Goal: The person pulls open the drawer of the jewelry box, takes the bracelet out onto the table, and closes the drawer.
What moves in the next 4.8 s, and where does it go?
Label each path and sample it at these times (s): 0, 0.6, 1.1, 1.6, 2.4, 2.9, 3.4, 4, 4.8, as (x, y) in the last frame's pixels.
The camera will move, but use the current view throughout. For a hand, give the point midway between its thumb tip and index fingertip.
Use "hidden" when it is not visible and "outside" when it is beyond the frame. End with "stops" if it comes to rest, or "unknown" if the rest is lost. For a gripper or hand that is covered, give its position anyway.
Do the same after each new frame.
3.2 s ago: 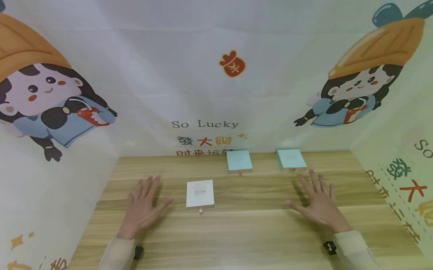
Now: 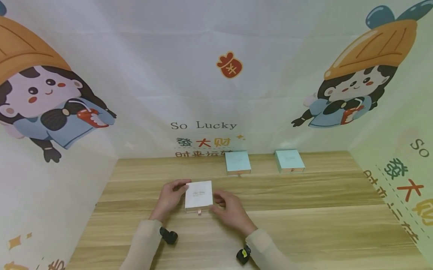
white jewelry box with drawer: (199, 196) (198, 195) (199, 196) (197, 198) (194, 202) (192, 204) (191, 205) (191, 204) (195, 204)
left hand: (186, 179) (186, 180) (184, 182) (182, 186) (178, 200) (178, 205) (178, 208) (177, 202) (194, 200)
right hand: (207, 194) (205, 198) (206, 198) (208, 196) (206, 191) (203, 189) (200, 188) (203, 186) (203, 198)

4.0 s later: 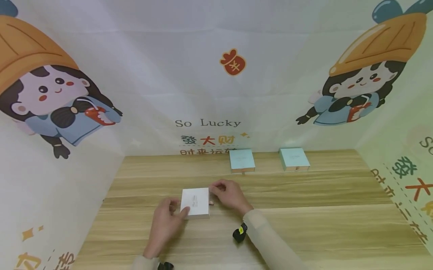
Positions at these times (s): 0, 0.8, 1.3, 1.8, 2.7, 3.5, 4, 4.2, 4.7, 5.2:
left hand: (182, 199) (198, 197) stops
right hand: (207, 184) (207, 196) (206, 198) (206, 198) (208, 198) (212, 198) (215, 198) (216, 198) stops

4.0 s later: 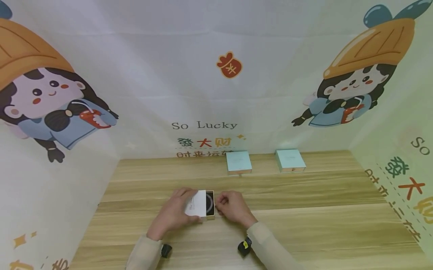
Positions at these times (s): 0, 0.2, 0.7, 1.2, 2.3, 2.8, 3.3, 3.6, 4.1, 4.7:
right hand: (212, 200) (213, 200) (215, 200) (216, 200) (221, 200) (225, 199) (226, 199) (225, 196) (219, 191) (209, 199)

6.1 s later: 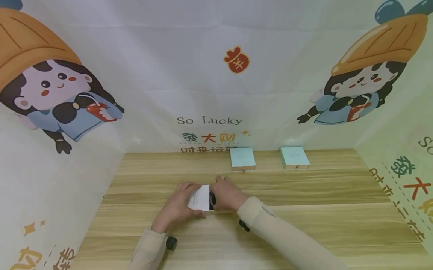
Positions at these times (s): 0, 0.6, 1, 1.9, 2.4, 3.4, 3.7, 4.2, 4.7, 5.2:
silver ring bracelet: (215, 198) (214, 197) (214, 197) (212, 178) (205, 174) (202, 174) (202, 175) (203, 174) stops
right hand: (209, 197) (208, 198) (207, 198) (205, 174) (199, 169) (196, 173) (195, 173) (191, 168) (192, 161) (203, 157)

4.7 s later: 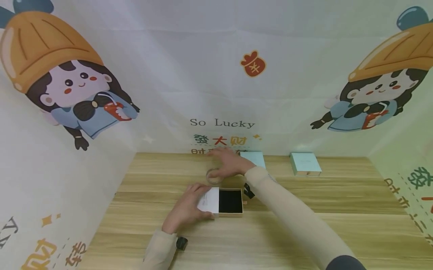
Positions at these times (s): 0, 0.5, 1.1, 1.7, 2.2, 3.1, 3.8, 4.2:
right hand: (203, 163) (214, 159) (232, 162) (245, 175) (241, 191) (237, 198) (235, 198) (233, 198)

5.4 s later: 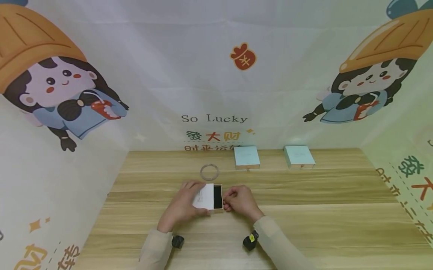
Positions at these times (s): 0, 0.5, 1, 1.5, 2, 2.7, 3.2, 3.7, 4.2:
left hand: (203, 193) (203, 193) (203, 193) (196, 185) (188, 197) (188, 197) (189, 194) (189, 190) (190, 188)
right hand: (219, 195) (213, 195) (210, 195) (214, 187) (207, 187) (207, 189) (212, 193) (213, 201) (211, 207)

